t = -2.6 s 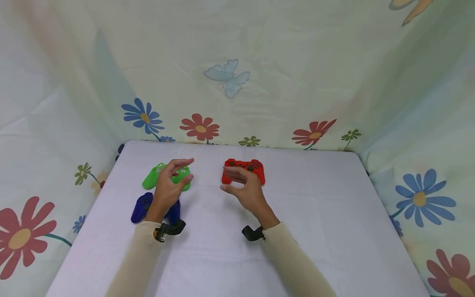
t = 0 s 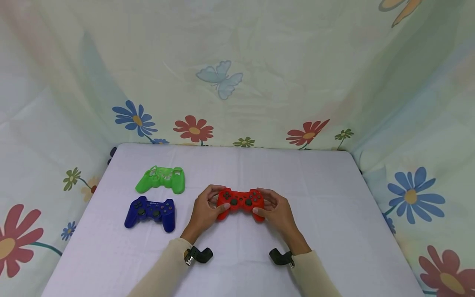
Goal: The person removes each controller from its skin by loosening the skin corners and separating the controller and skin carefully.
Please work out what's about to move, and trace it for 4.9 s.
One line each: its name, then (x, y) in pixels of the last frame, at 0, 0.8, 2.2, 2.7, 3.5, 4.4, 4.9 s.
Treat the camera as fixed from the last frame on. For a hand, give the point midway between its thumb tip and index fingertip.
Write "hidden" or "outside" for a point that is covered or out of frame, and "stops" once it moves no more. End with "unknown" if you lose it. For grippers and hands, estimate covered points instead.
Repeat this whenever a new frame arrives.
red game controller in red silicone skin: (240, 201) (242, 214) (242, 213) (243, 208) (242, 211) (244, 212) (244, 217)
left hand: (238, 196) (239, 210) (238, 206) (237, 204) (239, 202) (242, 208) (246, 216)
right hand: (265, 200) (266, 213) (272, 209) (272, 207) (272, 205) (271, 209) (271, 216)

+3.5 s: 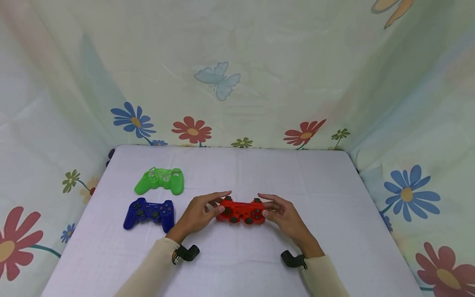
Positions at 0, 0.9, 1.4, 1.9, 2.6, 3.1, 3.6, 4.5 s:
red game controller in red silicone skin: (241, 211) (242, 211) (243, 216) (242, 220) (241, 221) (240, 222) (241, 221) (242, 218)
left hand: (238, 202) (241, 208) (245, 216) (246, 221) (245, 223) (245, 225) (245, 225) (244, 218)
right hand: (271, 204) (270, 208) (269, 215) (264, 219) (263, 221) (265, 224) (268, 222) (271, 219)

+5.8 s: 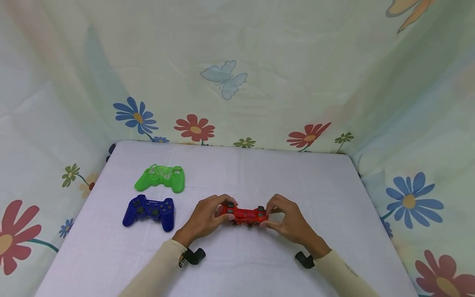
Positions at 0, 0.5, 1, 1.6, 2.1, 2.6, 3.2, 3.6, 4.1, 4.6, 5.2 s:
left hand: (247, 211) (247, 213) (248, 215) (249, 214) (246, 214) (246, 215) (244, 215) (241, 218) (238, 216) (239, 213) (246, 219)
right hand: (274, 220) (263, 216) (263, 219) (264, 221) (265, 222) (264, 225) (264, 225) (265, 223) (264, 220) stops

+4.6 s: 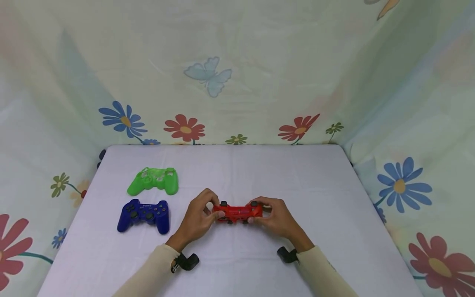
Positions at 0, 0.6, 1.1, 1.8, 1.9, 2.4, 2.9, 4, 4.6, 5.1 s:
right hand: (258, 213) (258, 214) (258, 214) (258, 213) (258, 213) (258, 212) (260, 206) (265, 203) (265, 208) (267, 210)

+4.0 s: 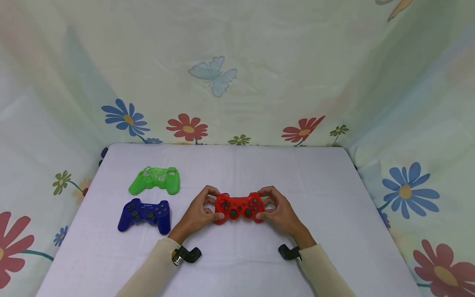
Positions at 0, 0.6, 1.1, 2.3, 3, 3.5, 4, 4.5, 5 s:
left hand: (233, 205) (232, 209) (234, 207) (234, 206) (238, 210) (239, 212) (239, 211) stops

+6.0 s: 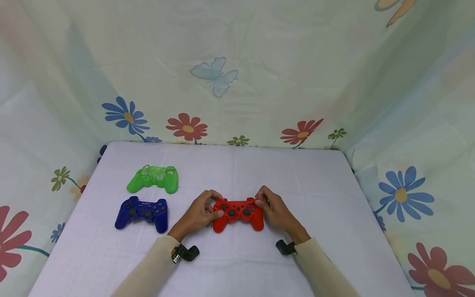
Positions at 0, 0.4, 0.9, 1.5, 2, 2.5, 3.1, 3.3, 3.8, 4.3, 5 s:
right hand: (267, 202) (262, 203) (263, 205) (264, 206) (265, 215) (270, 219) (267, 219) (265, 220) (266, 220) (268, 221) (262, 215)

